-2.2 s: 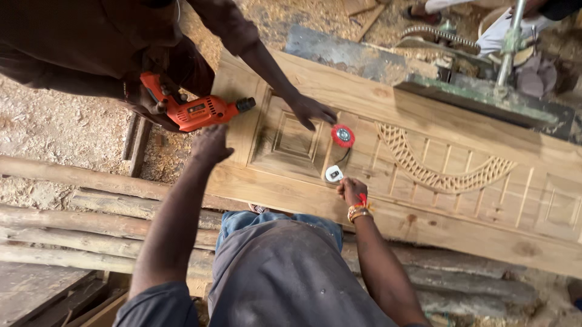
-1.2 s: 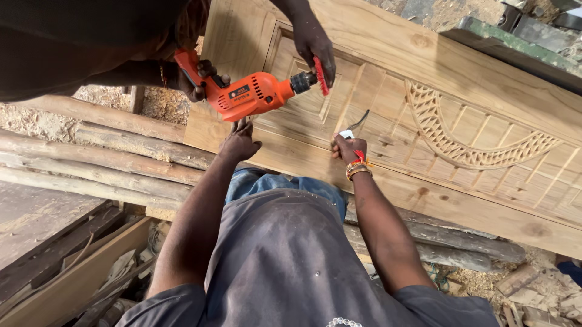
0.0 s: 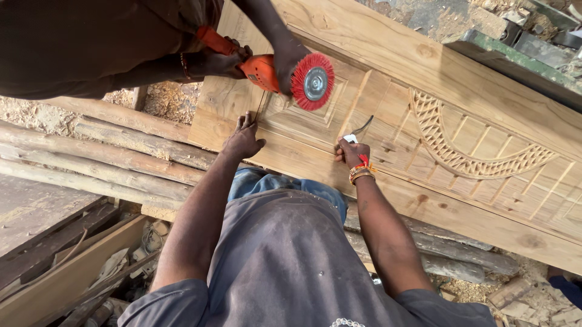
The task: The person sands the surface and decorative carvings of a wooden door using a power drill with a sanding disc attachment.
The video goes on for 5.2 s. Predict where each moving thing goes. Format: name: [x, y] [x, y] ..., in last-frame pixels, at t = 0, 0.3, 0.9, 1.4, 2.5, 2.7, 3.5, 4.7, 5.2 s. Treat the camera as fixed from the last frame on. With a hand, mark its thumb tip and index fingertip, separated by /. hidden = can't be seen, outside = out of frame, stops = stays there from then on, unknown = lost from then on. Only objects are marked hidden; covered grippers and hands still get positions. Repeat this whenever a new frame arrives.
orange power drill with red brush wheel: [261, 71] [261, 71] [261, 71] [261, 71] [261, 71] [261, 71] [261, 71] [291, 91] [330, 26]
left hand: [265, 142]/[256, 119] [264, 142]/[255, 119] [264, 141]/[255, 119] [265, 139]/[258, 120] [268, 134]/[260, 117] [269, 134]/[261, 116] [268, 126]/[263, 106] [266, 96]/[254, 47] [286, 65]/[290, 10]
right hand: [339, 138]/[339, 150] [339, 137]/[339, 150] [339, 137]/[338, 149] [341, 140]/[338, 150] [335, 151]/[333, 162] [336, 151]/[333, 162] [333, 149]/[329, 160] [336, 143]/[330, 154] [354, 156]/[346, 165]

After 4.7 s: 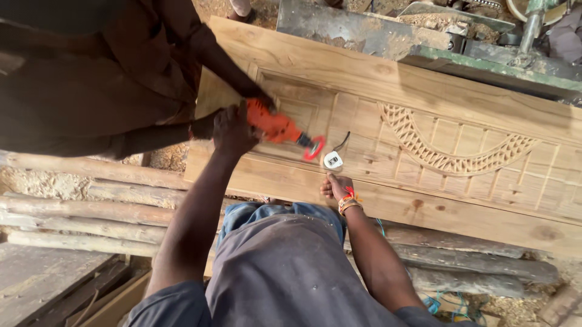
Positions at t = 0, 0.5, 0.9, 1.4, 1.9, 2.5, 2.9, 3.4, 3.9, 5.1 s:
orange power drill with red brush wheel: [273, 124] [294, 74] [298, 69] [265, 59] [227, 57] [218, 55] [231, 75] [242, 89] [233, 83] [218, 76]
left hand: [258, 138]/[242, 100] [271, 110]/[267, 68] [291, 106]/[301, 82] [289, 75]/[292, 52] [259, 71]/[251, 48] [252, 66]/[247, 45] [266, 84]/[258, 71] [268, 108]/[268, 95] [259, 116]/[263, 102] [267, 117]/[266, 114]
right hand: [328, 172]/[325, 183] [348, 181]/[342, 191] [346, 176]/[344, 188] [348, 171]/[347, 183] [344, 169]/[342, 182] [340, 167]/[338, 179] [337, 167]/[335, 180] [332, 164]/[330, 177] [340, 159]/[338, 177] [332, 112]/[330, 125]

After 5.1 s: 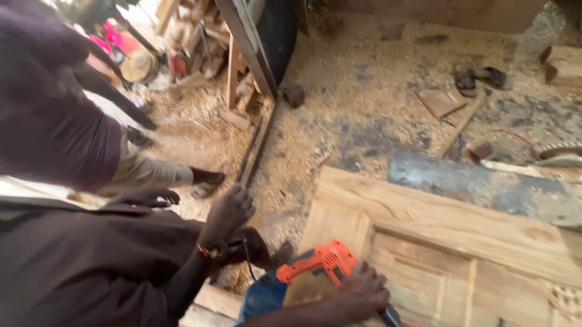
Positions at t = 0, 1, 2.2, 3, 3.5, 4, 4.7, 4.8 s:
orange power drill with red brush wheel: [338, 263] outside outside outside outside outside outside outside
left hand: [378, 298]/[376, 293] [418, 320]/outside outside outside outside outside outside outside
right hand: [459, 291]/[454, 310] outside outside outside outside outside outside outside

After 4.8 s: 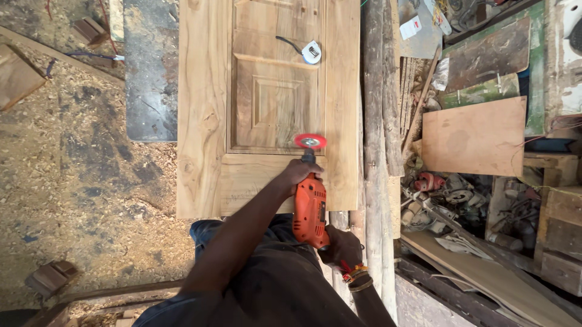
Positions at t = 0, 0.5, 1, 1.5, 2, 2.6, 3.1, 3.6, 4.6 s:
orange power drill with red brush wheel: [310, 209] [282, 208] [262, 212] [317, 216] [331, 214] [327, 215] [322, 216] [307, 220] [263, 239]
left hand: [320, 170]/[317, 171] [287, 167]/[282, 168] [262, 171]/[263, 169] [317, 175]/[315, 177] [336, 180]/[325, 175] [344, 196]/[331, 189] [336, 192]/[320, 189] [318, 195]/[308, 197] [272, 212]/[267, 209]
right hand: [319, 245]/[322, 233] [302, 247]/[304, 228] [287, 245]/[287, 229] [305, 246]/[317, 233] [309, 248]/[316, 237] [354, 211]/[341, 197] [321, 207]/[334, 180] [305, 212]/[315, 184] [262, 233]/[272, 197]

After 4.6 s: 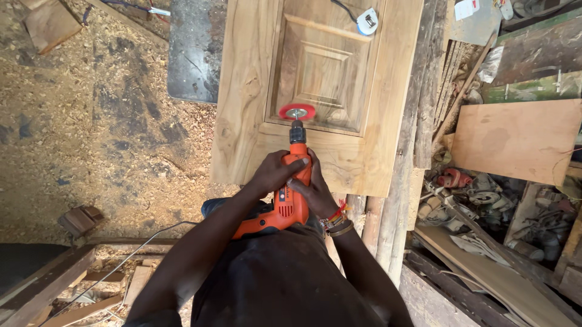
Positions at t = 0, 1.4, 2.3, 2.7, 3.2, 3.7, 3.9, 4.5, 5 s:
orange power drill with red brush wheel: [292, 189] [332, 195] [277, 164] [278, 137] [283, 120] [256, 142] [245, 133] [227, 36] [228, 23]
left hand: [304, 162]/[297, 161] [341, 170]/[341, 167] [279, 137]/[281, 134] [276, 107]/[279, 107] [277, 90]/[278, 90] [242, 120]/[245, 113] [228, 107]/[232, 101] outside/[221, 2] outside
right hand: [292, 181]/[305, 147] [331, 186]/[350, 159] [273, 157]/[296, 123] [275, 131]/[294, 94] [278, 115]/[290, 73] [248, 143]/[254, 92] [235, 134]/[238, 79] [220, 28]/outside [222, 14]/outside

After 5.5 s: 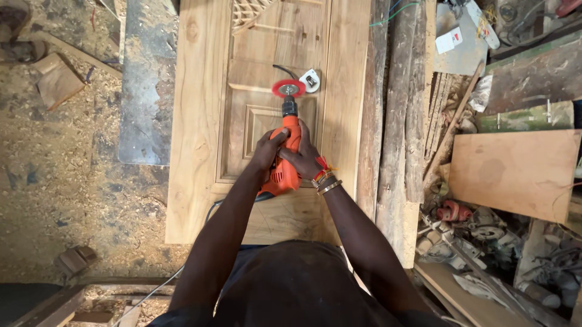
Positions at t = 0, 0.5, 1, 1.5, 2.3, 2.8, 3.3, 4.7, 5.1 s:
orange power drill with red brush wheel: [286, 156] [293, 159] [298, 162] [300, 173] [305, 222] [301, 231] [293, 240] [257, 146] [236, 137]
left hand: [284, 131]/[288, 130] [295, 134]/[297, 133] [299, 137]/[300, 138] [301, 148]/[301, 148] [307, 198]/[308, 193] [301, 209]/[304, 204] [292, 218]/[294, 210] [253, 118]/[258, 120] [231, 109]/[236, 112]
right hand: [281, 150]/[299, 118] [291, 153]/[310, 122] [295, 156]/[314, 126] [298, 167]/[317, 136] [304, 216]/[321, 184] [297, 228]/[317, 195] [290, 239]/[309, 202] [253, 139]/[271, 109] [232, 130]/[250, 100]

